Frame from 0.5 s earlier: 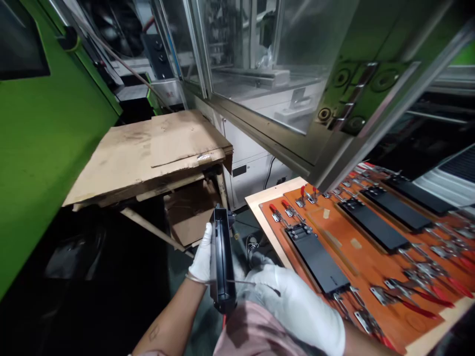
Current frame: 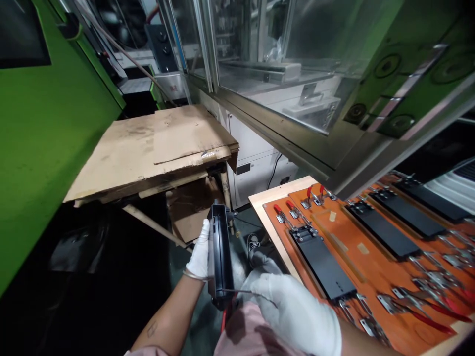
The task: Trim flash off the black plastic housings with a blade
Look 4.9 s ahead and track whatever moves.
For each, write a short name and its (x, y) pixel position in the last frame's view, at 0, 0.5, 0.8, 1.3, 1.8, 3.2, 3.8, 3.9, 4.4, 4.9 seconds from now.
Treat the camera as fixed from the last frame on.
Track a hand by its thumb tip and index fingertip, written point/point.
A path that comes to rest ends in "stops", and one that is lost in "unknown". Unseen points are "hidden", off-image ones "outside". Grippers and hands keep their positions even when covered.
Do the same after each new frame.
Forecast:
black plastic housing: (220, 255) (226, 256) (229, 264) (239, 274) (245, 279) (247, 261) (254, 271) (255, 269) (239, 256) (205, 258)
thin metal trimming blade: (252, 290) (248, 290) (248, 274) (261, 259) (270, 260) (260, 308) (270, 275) (270, 248) (245, 217) (226, 186)
left hand: (209, 220)/(222, 232) (217, 222)/(226, 237) (219, 223)/(231, 235) (230, 229)/(242, 243) (240, 239)/(248, 260) (240, 221)/(253, 236) (244, 226)/(256, 234) (243, 228)/(255, 234) (225, 230)/(227, 227) (189, 244)/(205, 246)

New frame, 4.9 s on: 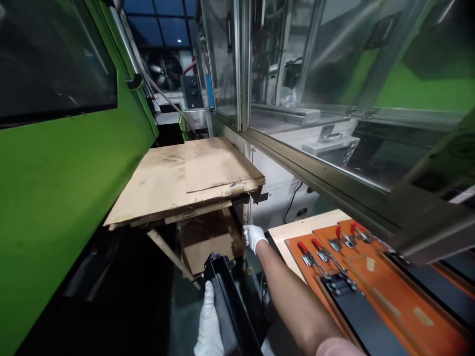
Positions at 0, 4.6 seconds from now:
black plastic housing: (231, 305) (271, 265)
thin metal trimming blade: (250, 218) (353, 328)
left hand: (214, 283)/(230, 287) (244, 248)/(257, 236)
right hand: (242, 218)/(243, 217) (362, 344)/(353, 346)

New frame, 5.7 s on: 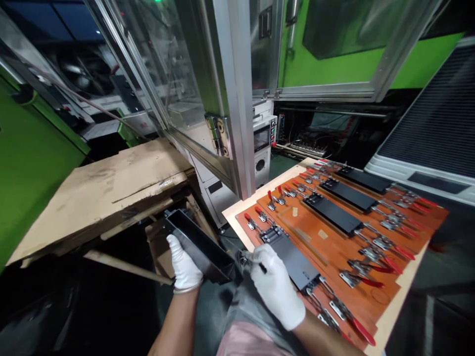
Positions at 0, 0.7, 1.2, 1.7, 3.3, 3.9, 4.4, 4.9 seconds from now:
black plastic housing: (200, 246) (225, 260) (236, 288) (234, 290) (213, 268) (212, 265) (214, 290) (228, 302)
thin metal trimming blade: (249, 260) (240, 297) (250, 231) (249, 217) (227, 315) (224, 314) (234, 238) (233, 286)
left hand: (169, 238)/(186, 227) (210, 228)/(225, 238) (226, 240)/(241, 251) (222, 242)/(234, 251) (198, 243)/(210, 238) (196, 243)/(209, 235) (203, 249)/(221, 269) (204, 264)/(223, 264)
right hand: (258, 265)/(248, 271) (264, 293)/(255, 307) (259, 232)/(260, 241) (257, 227)/(255, 232) (239, 297)/(232, 314) (237, 299)/(232, 320) (231, 261)/(229, 237) (240, 264)/(225, 253)

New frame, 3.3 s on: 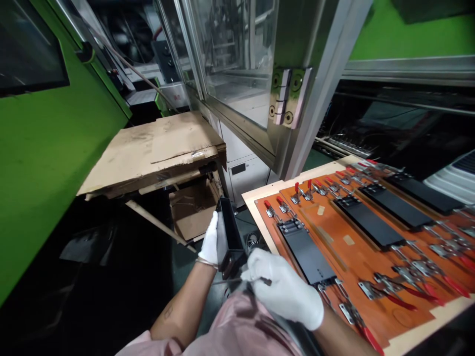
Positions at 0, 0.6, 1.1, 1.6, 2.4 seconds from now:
black plastic housing: (230, 237) (230, 235) (231, 256) (246, 268) (229, 239)
thin metal trimming blade: (242, 279) (239, 277) (258, 216) (253, 257) (235, 227)
left hand: (219, 213)/(231, 211) (218, 213)/(230, 208) (224, 219)/(238, 240) (227, 231)/(243, 236) (223, 221)/(227, 211)
right hand: (255, 268)/(247, 279) (253, 269)/(246, 284) (251, 235)/(252, 214) (263, 240)/(250, 226) (243, 236)/(235, 240)

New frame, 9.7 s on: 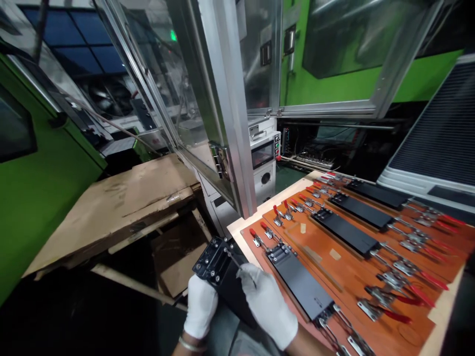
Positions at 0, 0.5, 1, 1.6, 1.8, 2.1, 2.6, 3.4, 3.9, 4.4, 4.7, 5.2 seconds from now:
black plastic housing: (229, 278) (230, 279) (230, 277) (231, 276) (229, 276) (228, 274) (234, 267) (240, 318) (216, 279) (216, 274) (228, 271) (232, 273)
thin metal trimming blade: (239, 266) (240, 268) (244, 263) (242, 263) (237, 272) (237, 264) (235, 292) (252, 307) (249, 291) (246, 276) (245, 268) (251, 280)
right hand: (243, 280)/(235, 290) (243, 283)/(234, 294) (248, 270)/(242, 283) (244, 278)/(236, 289) (243, 279)/(235, 290) (241, 277)/(233, 289) (244, 293)/(236, 273) (248, 308)/(252, 321) unknown

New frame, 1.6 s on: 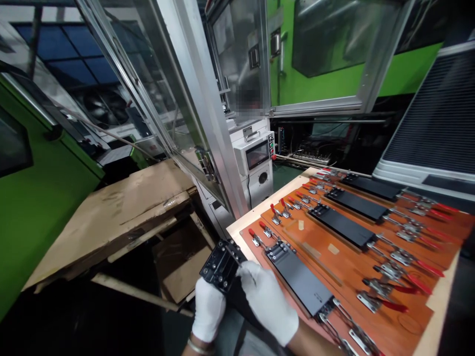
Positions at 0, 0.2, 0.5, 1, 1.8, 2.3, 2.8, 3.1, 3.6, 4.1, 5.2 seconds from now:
black plastic housing: (229, 278) (228, 278) (227, 276) (232, 269) (239, 319) (214, 281) (214, 277) (225, 272) (229, 274) (230, 274) (223, 294)
thin metal trimming blade: (239, 264) (235, 273) (234, 265) (235, 293) (251, 308) (247, 292) (244, 277) (242, 268) (248, 280) (249, 283) (242, 288)
left hand: (221, 268)/(229, 262) (220, 268)/(226, 259) (222, 266)/(229, 257) (219, 264)/(228, 259) (214, 338)/(219, 295) (197, 297)/(203, 275) (201, 289)/(209, 270) (208, 282)/(221, 265) (210, 281)/(224, 269) (211, 280)/(224, 267) (205, 304)/(216, 289)
right hand: (242, 278)/(234, 290) (241, 280)/(233, 291) (238, 278)/(232, 291) (244, 295)/(235, 275) (246, 309)/(251, 321) unknown

